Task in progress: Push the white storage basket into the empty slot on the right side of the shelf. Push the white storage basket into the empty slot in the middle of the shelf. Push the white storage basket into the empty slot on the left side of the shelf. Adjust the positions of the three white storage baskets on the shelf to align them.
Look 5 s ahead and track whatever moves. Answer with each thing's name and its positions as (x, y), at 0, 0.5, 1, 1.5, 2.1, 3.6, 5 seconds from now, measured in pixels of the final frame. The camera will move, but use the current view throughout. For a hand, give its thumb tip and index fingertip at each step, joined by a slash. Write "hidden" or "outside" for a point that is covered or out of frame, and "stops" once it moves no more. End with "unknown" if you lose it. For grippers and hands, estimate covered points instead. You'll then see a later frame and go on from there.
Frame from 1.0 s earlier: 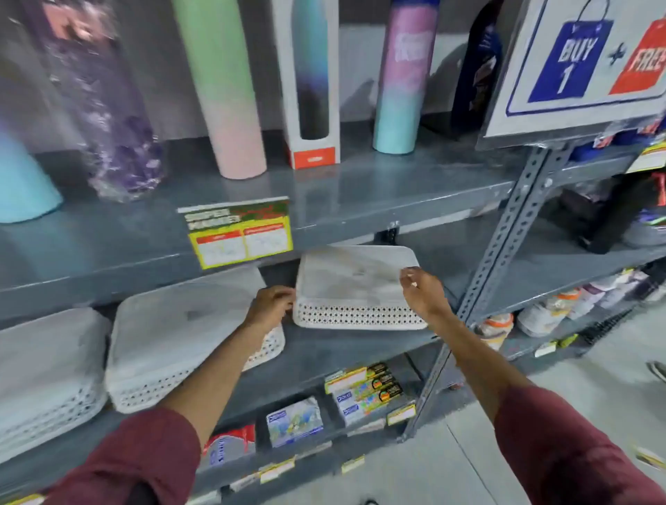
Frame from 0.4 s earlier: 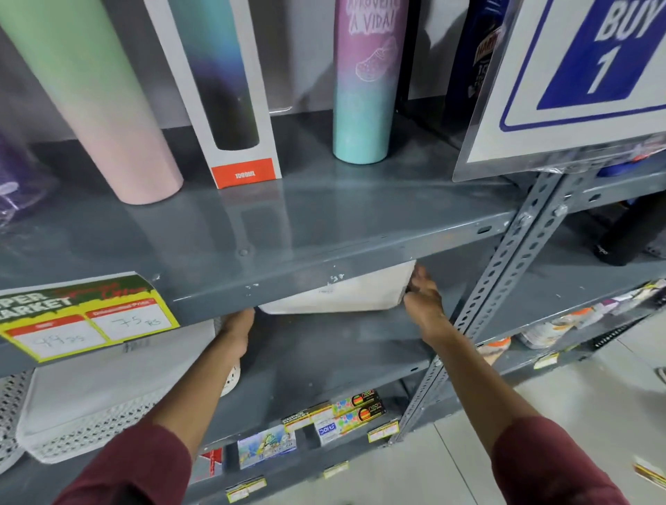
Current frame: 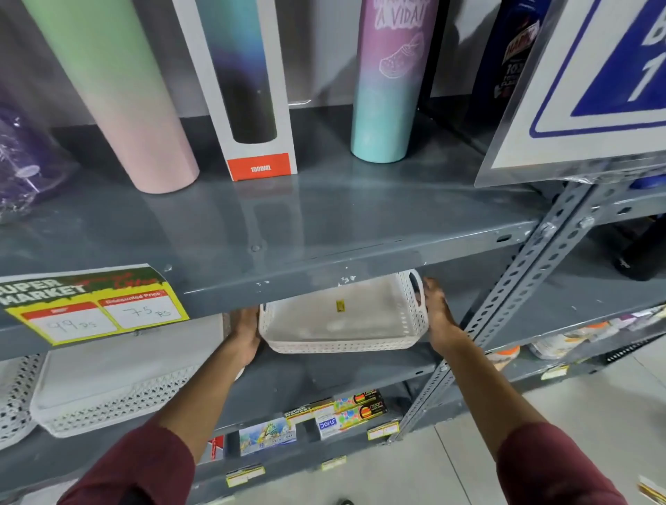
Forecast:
white perforated storage basket: (343, 314) (359, 308) stops
white perforated storage basket: (127, 375) (151, 364) (136, 351) (138, 369) (133, 368) (105, 374) (160, 353)
white perforated storage basket: (16, 398) (16, 398) (16, 398) (16, 398) (3, 393) outside outside
left hand: (264, 288)/(276, 286) (106, 329)/(101, 329) (39, 364)/(36, 330) (38, 358)/(58, 346) outside outside (43, 357)/(50, 336)
right hand: (428, 270)/(410, 293) (250, 309)/(255, 307) (223, 318)/(227, 304) (219, 322)/(238, 309) outside (154, 341)/(145, 326) (239, 311)/(251, 297)

